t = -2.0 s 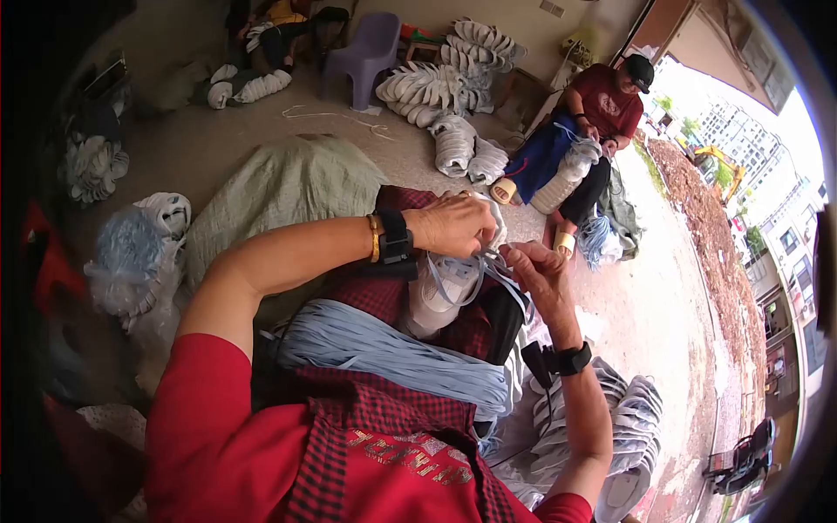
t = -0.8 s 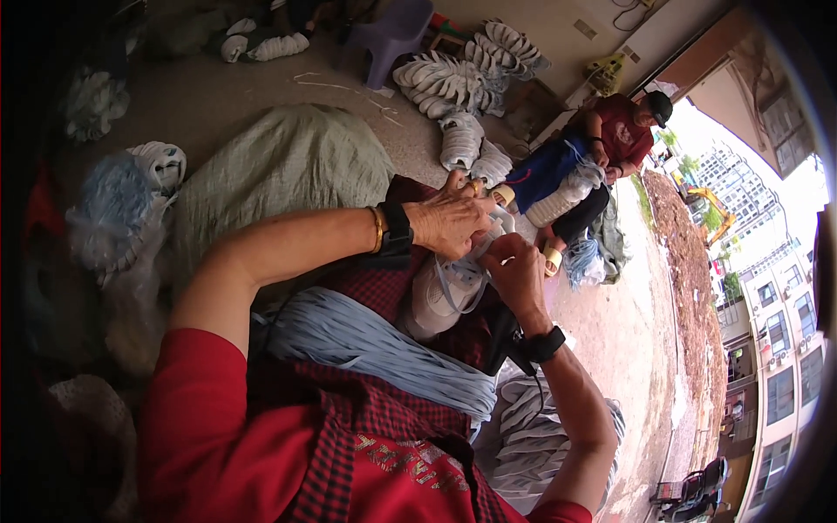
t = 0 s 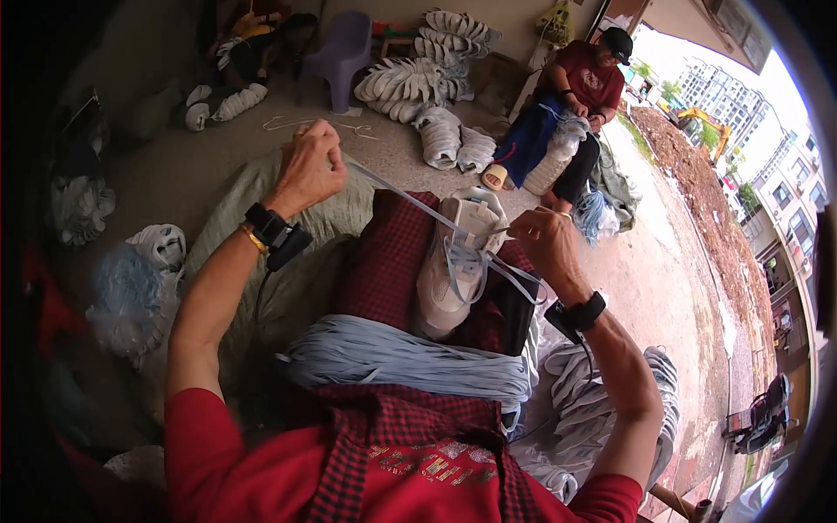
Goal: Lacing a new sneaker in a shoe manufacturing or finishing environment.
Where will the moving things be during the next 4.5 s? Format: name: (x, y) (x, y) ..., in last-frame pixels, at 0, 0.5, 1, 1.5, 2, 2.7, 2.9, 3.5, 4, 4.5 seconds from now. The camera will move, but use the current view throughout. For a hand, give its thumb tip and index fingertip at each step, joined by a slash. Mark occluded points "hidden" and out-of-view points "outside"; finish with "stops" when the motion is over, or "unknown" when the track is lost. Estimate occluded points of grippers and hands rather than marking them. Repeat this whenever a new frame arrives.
left hand: (333, 159)/(328, 161) (295, 160)/(292, 146) (428, 224)/(424, 219) (392, 191)/(383, 193) (441, 231)/(449, 210) (442, 239)/(444, 231) (440, 239)/(439, 233) (445, 238)/(441, 227) (451, 234)/(445, 228) (423, 221)/(414, 214)
right hand: (519, 232)/(515, 229) (550, 244)/(551, 224) (483, 255)/(480, 251) (496, 258)/(487, 234) (487, 239)/(486, 232) (490, 252)/(478, 234) (492, 251)/(479, 234) (484, 236)/(490, 233) (489, 244)/(495, 257) (500, 253)/(496, 240)

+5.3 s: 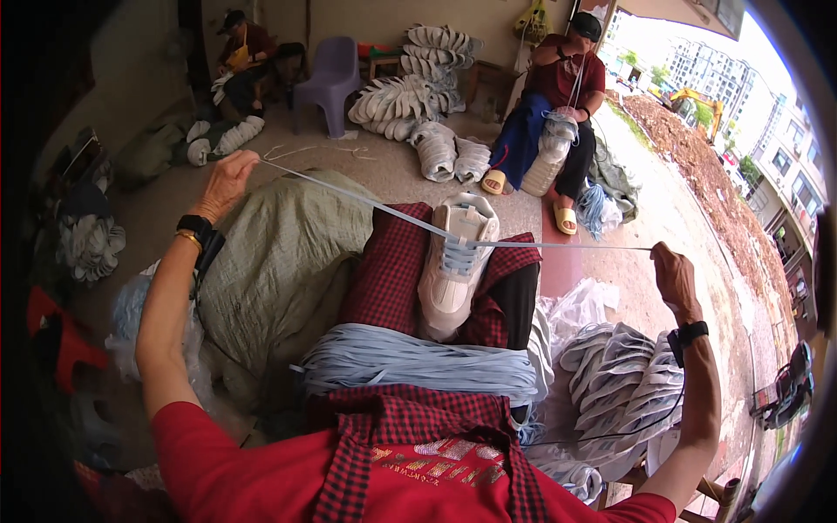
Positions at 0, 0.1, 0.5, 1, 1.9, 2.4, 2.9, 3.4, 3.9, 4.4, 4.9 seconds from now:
left hand: (254, 161)/(256, 156) (226, 150)/(229, 145) (170, 169)/(174, 160) (420, 213)/(429, 209) (434, 241)/(435, 236) (433, 239)/(442, 230) (452, 233)/(449, 227) (457, 243)/(459, 233) (447, 236)/(446, 230) (511, 178)/(509, 190) (400, 125)/(414, 136)
right hand: (657, 254)/(655, 257) (689, 265)/(687, 266) (714, 279)/(713, 271) (498, 246)/(499, 245) (493, 252)/(493, 243) (488, 243)/(478, 229) (505, 248)/(495, 247) (500, 244)/(490, 253) (498, 187)/(489, 198) (515, 137)/(504, 144) (542, 186)/(523, 203)

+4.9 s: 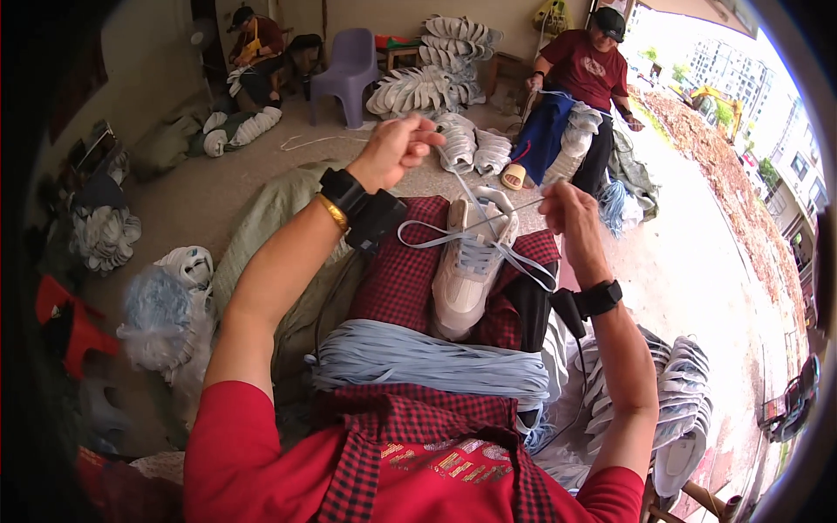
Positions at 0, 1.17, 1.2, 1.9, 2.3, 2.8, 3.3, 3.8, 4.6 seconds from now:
left hand: (417, 114)/(431, 125) (392, 185)/(391, 148) (412, 197)/(419, 159) (436, 216)/(437, 199) (354, 172)/(360, 171) (201, 165)/(209, 147) (423, 195)/(432, 191) (446, 221)/(454, 215) (450, 226)/(457, 219)
right hand: (563, 180)/(543, 197) (568, 233)/(567, 217) (553, 237)/(550, 216) (536, 243)/(540, 237) (628, 245)/(627, 240) (725, 272)/(724, 263) (516, 241)/(520, 239) (511, 242)/(515, 238) (510, 238)/(509, 223)

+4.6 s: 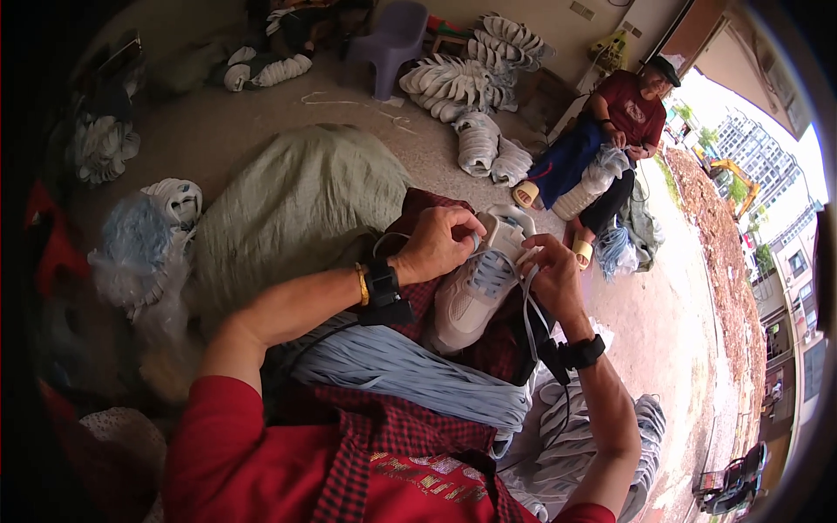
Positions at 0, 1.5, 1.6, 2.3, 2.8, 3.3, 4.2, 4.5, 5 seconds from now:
left hand: (471, 237)/(479, 232) (646, 84)/(640, 94) (654, 89)/(646, 97) (511, 46)/(512, 63) (445, 215)/(461, 190) (418, 194)/(413, 190) (378, 167)/(393, 162) (350, 153)/(363, 145) (450, 190)/(464, 186)
right hand: (526, 266)/(529, 250) (669, 96)/(644, 98) (675, 85)/(652, 84) (562, 260)/(562, 257) (598, 284)/(596, 279) (612, 298)/(611, 295) (537, 268)/(536, 267) (532, 269)/(534, 268) (541, 261)/(531, 247)

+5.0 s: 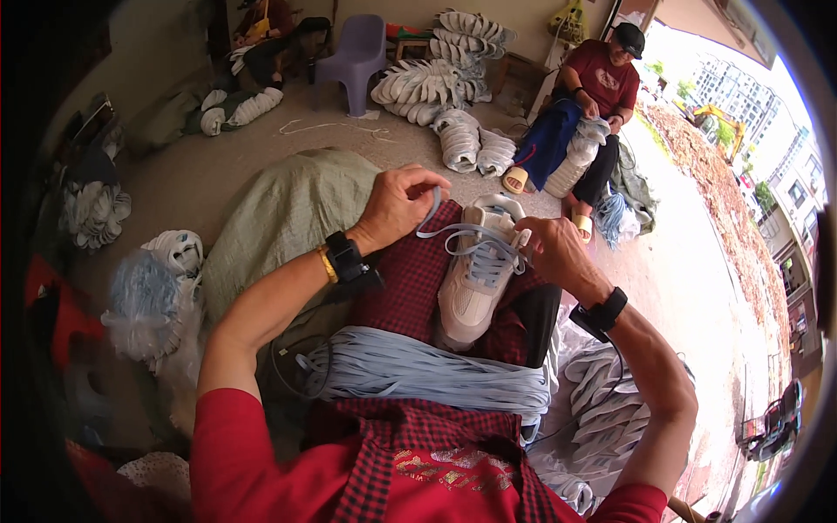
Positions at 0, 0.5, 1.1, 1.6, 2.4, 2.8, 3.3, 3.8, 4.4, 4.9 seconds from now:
white sneaker upper with blue lacing: (480, 272) (482, 272) (483, 271) (479, 272) (485, 275) (480, 272) (507, 232) (553, 244) (589, 198) (606, 226)
light blue shoelace: (487, 255) (491, 258) (492, 260) (486, 262) (490, 263) (486, 254) (523, 209) (583, 229) (626, 195) (641, 225)
white sneaker upper with blue lacing: hidden hidden hidden hidden hidden hidden (463, 301) (470, 280) (558, 206) (576, 230)
stack of unlaced white sneaker uppers: hidden hidden hidden hidden hidden hidden hidden hidden (464, 280) (480, 271)
left hand: (430, 191)/(443, 185) (463, 214)/(463, 214) (477, 226)/(481, 217) (470, 223)/(492, 215) (472, 228)/(467, 222) (535, 150)/(526, 153) (437, 186)/(435, 180) (489, 210)/(479, 213) (456, 204)/(454, 214) (488, 235)/(497, 226)
right hand: (534, 243)/(521, 231) (531, 254)/(528, 243) (529, 258)/(525, 228) (527, 254)/(518, 235) (520, 241)/(517, 242) (540, 143)/(530, 159) (550, 212)/(546, 192) (583, 216)/(581, 202) (595, 220)/(598, 202) (634, 230)/(619, 222)

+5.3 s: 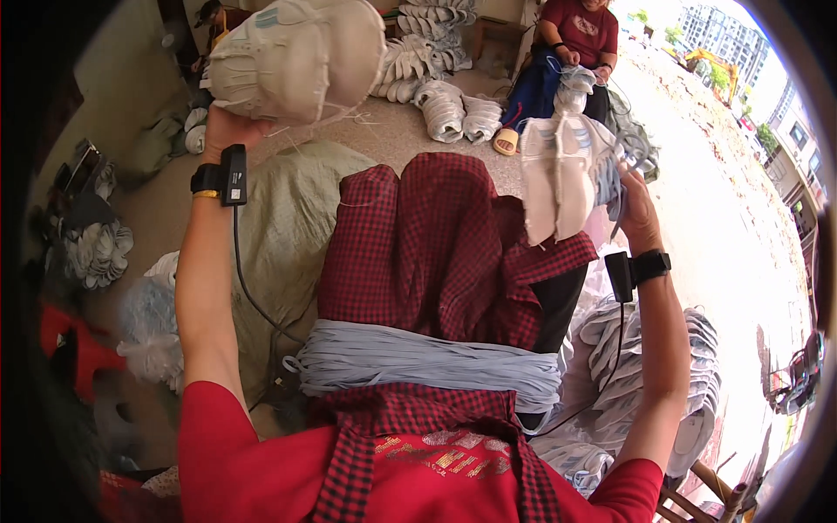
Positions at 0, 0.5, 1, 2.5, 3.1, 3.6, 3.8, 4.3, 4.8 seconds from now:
white sneaker upper with blue lacing: (578, 177) (509, 233) (436, 289) hidden hidden hidden hidden hidden hidden
stack of unlaced white sneaker uppers: (298, 63) (426, 183) (433, 168) (469, 241) (465, 233) (468, 236) (460, 239) (463, 248) (464, 248)
left hand: (251, 92)/(264, 70) (348, 96)/(380, 97) (345, 92)/(384, 96) (469, 178)/(460, 176) (452, 149)/(444, 166) (461, 161)/(443, 179) (459, 168)/(439, 177) (479, 227)/(495, 178) (466, 234)/(457, 165)
right hand: (621, 172)/(607, 162) (491, 204)/(495, 199) (505, 208)/(504, 202) (536, 248)/(542, 237) (527, 233)/(527, 208) (539, 209)/(537, 164) (514, 241)/(515, 200) (559, 223)/(547, 222) (503, 234)/(497, 203)

